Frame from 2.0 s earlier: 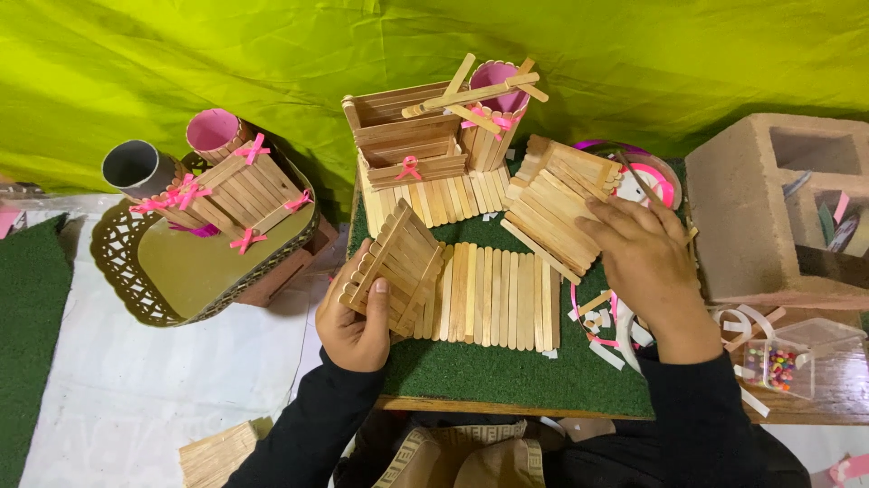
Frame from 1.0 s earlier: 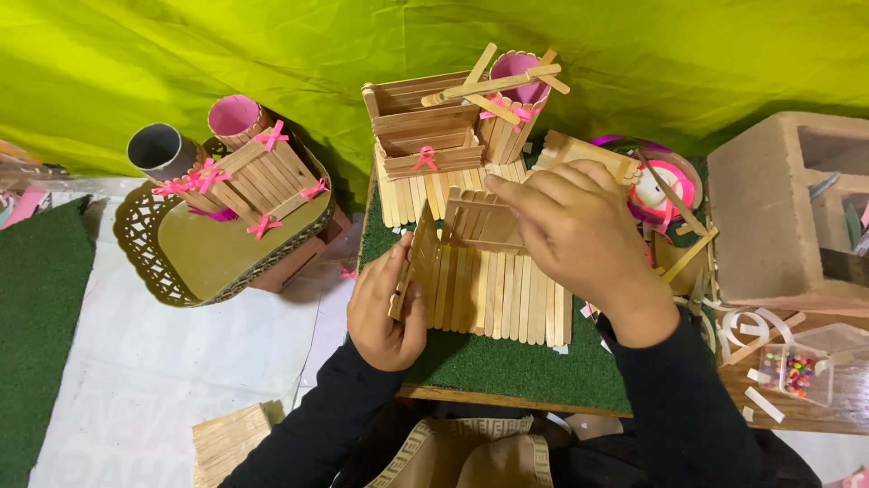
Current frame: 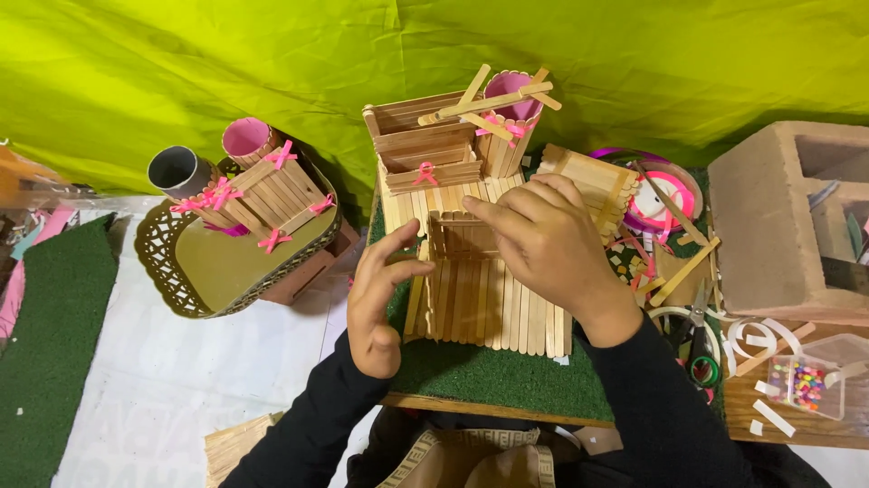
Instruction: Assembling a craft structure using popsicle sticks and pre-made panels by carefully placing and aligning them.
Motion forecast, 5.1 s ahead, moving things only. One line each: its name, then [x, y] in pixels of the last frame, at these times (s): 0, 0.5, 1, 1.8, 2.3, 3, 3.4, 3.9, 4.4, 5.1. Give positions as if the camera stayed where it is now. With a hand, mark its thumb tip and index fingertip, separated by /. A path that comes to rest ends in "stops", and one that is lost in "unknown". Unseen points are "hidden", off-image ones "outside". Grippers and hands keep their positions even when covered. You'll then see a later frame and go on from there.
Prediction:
popsicle stick panel with two crossbars: [471, 235] [475, 234] [479, 231] [486, 229] [503, 237] [476, 235] stops
left hand: [371, 350]/[431, 266] [430, 269]/[427, 227] [436, 266]/[441, 227] [423, 247]/[433, 225] [417, 250]/[428, 227] [427, 253]/[431, 210] [429, 249]/[433, 210] [431, 245]/[437, 212] [433, 227]/[439, 207] [427, 227]/[435, 206]
right hand: [500, 221]/[471, 206] [498, 218]/[467, 205] [502, 219]/[469, 206] [515, 216]/[486, 195] [529, 212]/[507, 198] [502, 219]/[476, 213] [504, 217]/[476, 210] [505, 219]/[477, 209] [504, 221]/[472, 209] [496, 223]/[468, 212]

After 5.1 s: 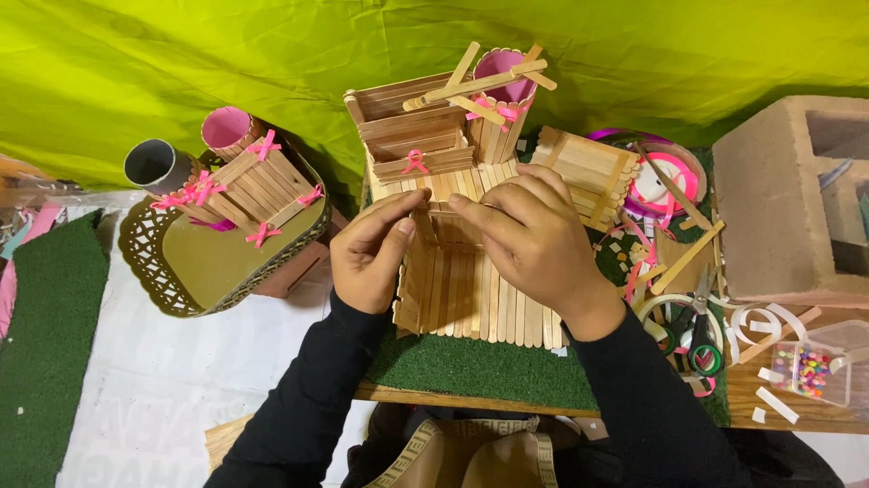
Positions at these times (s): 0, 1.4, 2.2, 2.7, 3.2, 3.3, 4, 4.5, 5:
popsicle stick panel with two crossbars: [413, 275] [412, 279] [415, 277] [412, 277] [396, 271] [393, 272] [547, 270] [533, 284] [533, 284]
popsicle stick panel with two crossbars: [456, 228] [456, 225] [456, 227] [455, 225] [567, 193] [590, 190] [720, 235] [566, 202] [390, 186]
left hand: [410, 219]/[418, 197] [415, 219]/[421, 193] [414, 215]/[419, 190] [414, 217]/[418, 187] [378, 216]/[390, 190] [365, 214]/[376, 190] [496, 220]/[526, 206] [505, 275]/[494, 221] [389, 226]/[372, 177]
right hand: [483, 214]/[453, 203] [480, 211]/[454, 199] [481, 210]/[451, 198] [473, 214]/[457, 197] [597, 172]/[602, 141] [623, 164]/[630, 134] [784, 223]/[848, 184] [606, 200]/[645, 172] [509, 163]/[488, 149]

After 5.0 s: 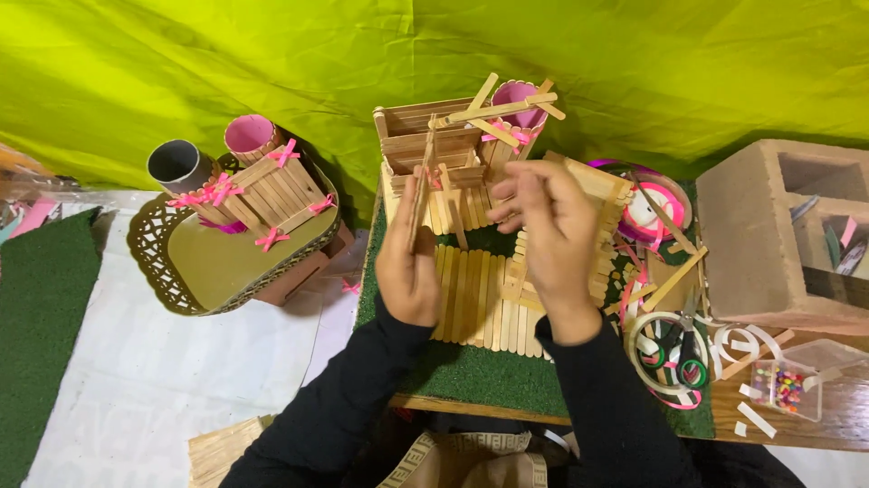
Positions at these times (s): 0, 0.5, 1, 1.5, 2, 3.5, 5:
popsicle stick panel with two crossbars: [422, 190] [399, 200] [486, 202] [475, 216] [486, 215] [499, 223] [569, 192]
single popsicle stick: [452, 206] [516, 181] [591, 152] [519, 186] [517, 194] hidden hidden
left hand: [417, 227]/[407, 181] [382, 225]/[367, 205] [470, 218]/[479, 183] [459, 235]/[466, 213] [460, 236]/[467, 217] [472, 241]/[482, 222] [509, 234]/[459, 166]
right hand: [530, 176]/[510, 164] [465, 222]/[476, 228] [582, 185]/[578, 170] [530, 222]/[528, 210] [520, 226]/[520, 217] [528, 232]/[576, 161] [568, 209]/[670, 142]

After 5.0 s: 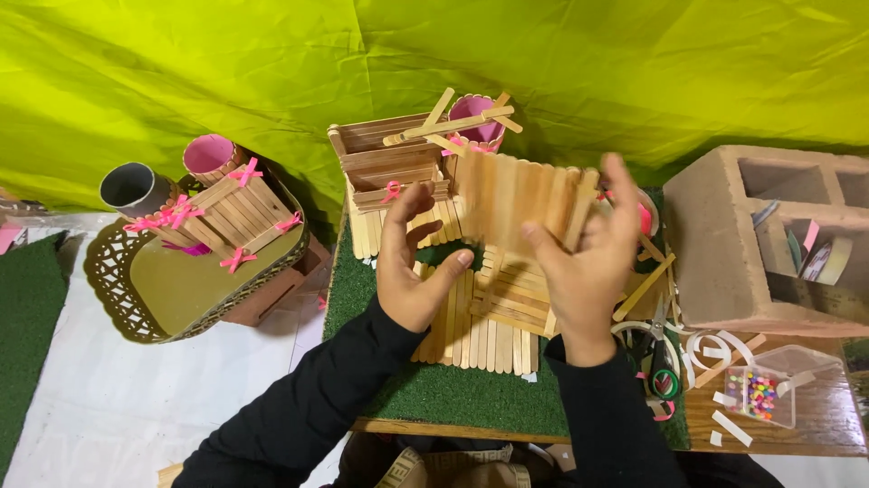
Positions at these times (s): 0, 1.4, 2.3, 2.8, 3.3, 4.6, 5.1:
popsicle stick panel with two crossbars: [527, 206] [479, 244] [487, 234] [482, 235] [478, 235] [444, 210] [441, 210]
left hand: [468, 250]/[414, 183] [475, 239]/[458, 222] [472, 246]/[456, 232] [465, 242]/[453, 229] [470, 243]/[460, 227] [450, 231]/[435, 223] [446, 230]/[429, 226]
right hand: [528, 223]/[622, 154] [492, 258]/[522, 175] [504, 245]/[538, 171] [496, 246]/[530, 175] [489, 246]/[524, 177] [544, 226]/[571, 183] [528, 273]/[534, 226]

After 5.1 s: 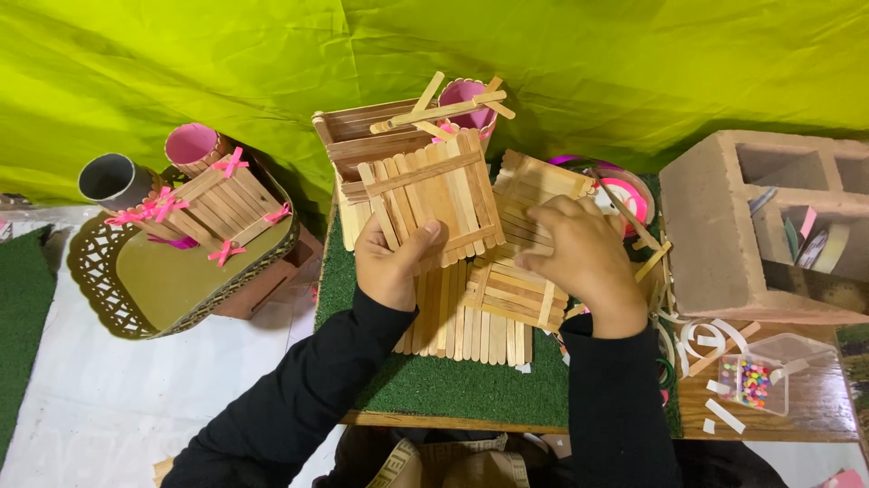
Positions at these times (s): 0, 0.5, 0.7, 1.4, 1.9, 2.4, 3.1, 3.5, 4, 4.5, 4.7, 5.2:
popsicle stick panel with two crossbars: [517, 289] [516, 288] [515, 288] [519, 286] [566, 203] [557, 204] [550, 201] [550, 201] [550, 201] [550, 201] [545, 202] [556, 197]
popsicle stick panel with two crossbars: [432, 201] [432, 201] [431, 201] [429, 201] [423, 198] [412, 238] [410, 269] [383, 280] [385, 274] [381, 270] stops
left hand: [438, 221]/[420, 217] [447, 222]/[423, 215] [448, 225]/[424, 215] [452, 228]/[426, 213] [441, 222]/[415, 200] [419, 263]/[400, 241] [418, 294]/[404, 271] [387, 292]/[383, 254] [386, 292]/[383, 251] [379, 293]/[376, 251] [378, 292]/[372, 247] [375, 291]/[367, 246]
right hand: [522, 263]/[528, 216] [515, 275]/[523, 237] [515, 274]/[523, 230] [508, 277]/[519, 230] [607, 191]/[635, 150] [596, 190]/[617, 165] [436, 246]/[421, 230] [422, 253]/[399, 225] [423, 255]/[400, 221] [607, 233]/[620, 210] [555, 221]/[600, 186] [577, 212]/[637, 160]

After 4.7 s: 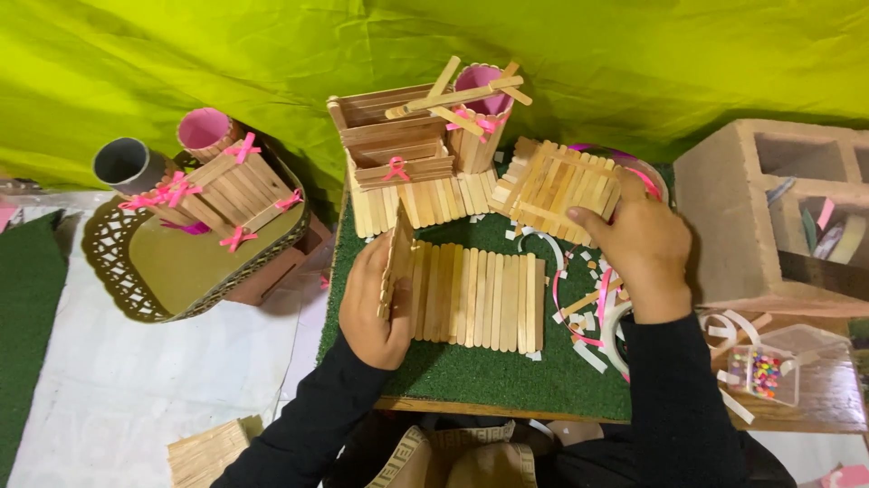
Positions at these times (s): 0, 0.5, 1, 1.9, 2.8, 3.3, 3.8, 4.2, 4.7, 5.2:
popsicle stick panel with two crossbars: [563, 191] [575, 186] [517, 214] [467, 226] [467, 229] [466, 232] [469, 230] [469, 230] [472, 233] [477, 231]
popsicle stick panel with two crossbars: [396, 262] [395, 260] [395, 259] [398, 262] [404, 271] [405, 276] stops
left hand: [395, 279]/[390, 234] [393, 279]/[386, 233] [395, 281]/[390, 235] [395, 283]/[394, 233] [346, 289]/[394, 202] [418, 249]/[419, 194] [422, 248]/[421, 201] [422, 244]/[421, 203] [414, 221]/[431, 204] [417, 217]/[442, 204]
right hand: [572, 210]/[618, 175] [594, 202]/[658, 149] [530, 233]/[534, 222] [488, 239]/[489, 230] [484, 243]/[481, 236] [481, 244]/[477, 239] [485, 240]/[481, 234] stops

